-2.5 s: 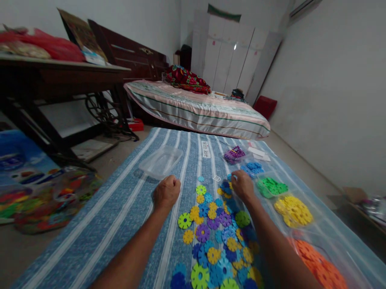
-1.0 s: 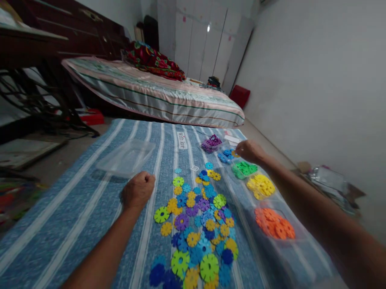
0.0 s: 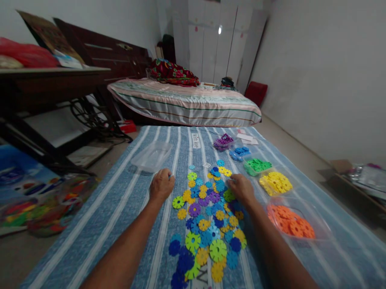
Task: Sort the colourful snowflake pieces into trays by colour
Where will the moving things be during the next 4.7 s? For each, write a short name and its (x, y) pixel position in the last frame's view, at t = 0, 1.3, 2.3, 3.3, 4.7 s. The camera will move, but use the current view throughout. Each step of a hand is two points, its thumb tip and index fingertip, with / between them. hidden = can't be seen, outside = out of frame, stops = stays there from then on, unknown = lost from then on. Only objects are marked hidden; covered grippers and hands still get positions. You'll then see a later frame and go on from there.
small yellow snowflake piece: hidden (234, 177) (223, 170) (240, 174) hidden
left hand: (171, 176)/(171, 177) (170, 176)/(171, 177) (170, 176)/(171, 178) (170, 175)/(171, 178) (176, 187)/(177, 182)
right hand: (230, 181)/(230, 179) (239, 178)/(238, 181) (225, 173)/(224, 171) (246, 173)/(246, 179) (239, 202)/(237, 205)

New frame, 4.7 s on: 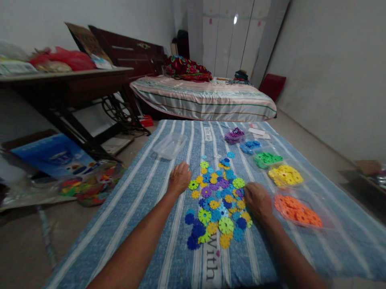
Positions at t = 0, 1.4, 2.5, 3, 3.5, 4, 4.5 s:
left hand: (189, 172)/(190, 168) (193, 178)/(193, 173) (190, 177)/(192, 174) (192, 177)/(191, 173) (191, 178)/(192, 175) (189, 179)/(192, 178) (192, 180)/(192, 180)

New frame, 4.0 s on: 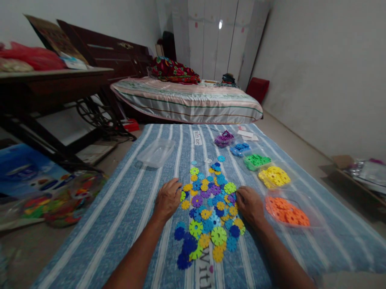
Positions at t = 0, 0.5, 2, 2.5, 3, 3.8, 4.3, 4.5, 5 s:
lime green snowflake piece: (182, 196) (181, 195) (178, 199) (177, 197) (178, 200) stops
left hand: (179, 189)/(183, 187) (182, 190)/(183, 189) (176, 191)/(181, 188) (178, 191)/(181, 189) (177, 192)/(181, 190) (174, 200)/(183, 193) (174, 199)/(182, 194) (174, 198)/(183, 193) (176, 195)/(182, 192)

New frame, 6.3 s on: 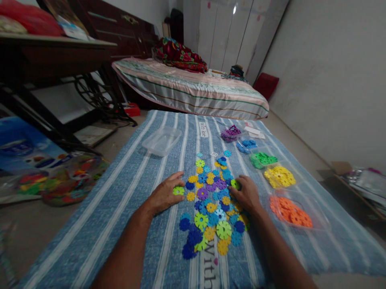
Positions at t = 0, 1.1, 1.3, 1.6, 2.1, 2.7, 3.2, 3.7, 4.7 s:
lime green snowflake piece: (179, 191) (174, 186) (174, 186) (174, 185) (174, 185) (171, 184) (171, 188) stops
left hand: (182, 198)/(185, 189) (178, 188)/(182, 188) (177, 187)/(182, 188) (177, 186)/(182, 188) (176, 187)/(181, 187) (175, 185)/(176, 185) (173, 183)/(173, 184) (172, 180)/(175, 177) (171, 173)/(172, 171)

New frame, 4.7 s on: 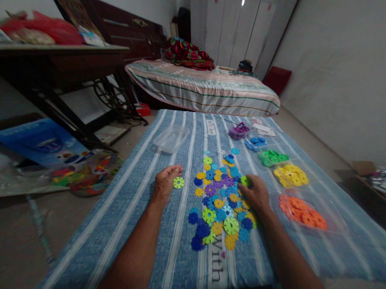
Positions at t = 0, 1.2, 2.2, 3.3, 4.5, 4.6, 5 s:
lime green snowflake piece: (245, 181) (180, 184) (184, 178) (178, 181) (174, 178) stops
lime green snowflake piece: (252, 220) (252, 220) (254, 216) (255, 218) (258, 211) (259, 210) (243, 212)
left hand: (180, 168)/(181, 167) (179, 165)/(183, 171) (188, 183)/(188, 176) (180, 186)/(183, 180) (176, 181)/(177, 176) stops
right hand: (240, 183)/(244, 178) (176, 189)/(180, 178) (257, 210)/(254, 207) (254, 224)/(254, 213) (261, 211)/(265, 217) (263, 210)/(266, 216) (250, 213)/(248, 218)

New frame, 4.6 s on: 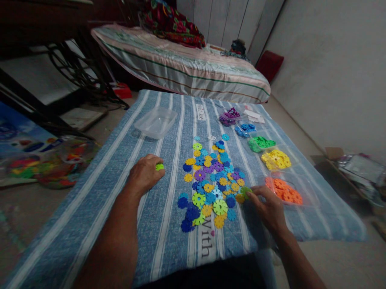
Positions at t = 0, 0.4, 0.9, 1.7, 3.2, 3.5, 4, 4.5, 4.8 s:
lime green snowflake piece: (245, 193) (230, 196) (214, 189) (162, 189) (152, 183) (155, 189) (143, 188) (129, 186) (121, 185)
left hand: (162, 169)/(164, 164) (162, 169)/(164, 164) (163, 173)/(165, 166) (167, 185)/(167, 170) (162, 182)/(163, 176) (159, 181)/(161, 176) (155, 182)/(156, 175) (142, 178)/(144, 175) (159, 167)/(157, 166)
right hand: (249, 192)/(251, 198) (237, 196)/(236, 201) (218, 185)/(218, 192) (231, 181)/(228, 183) (237, 179)/(233, 181) (237, 180)/(233, 181) (229, 174)/(230, 171) (237, 172)/(232, 174) (231, 168)/(227, 173)

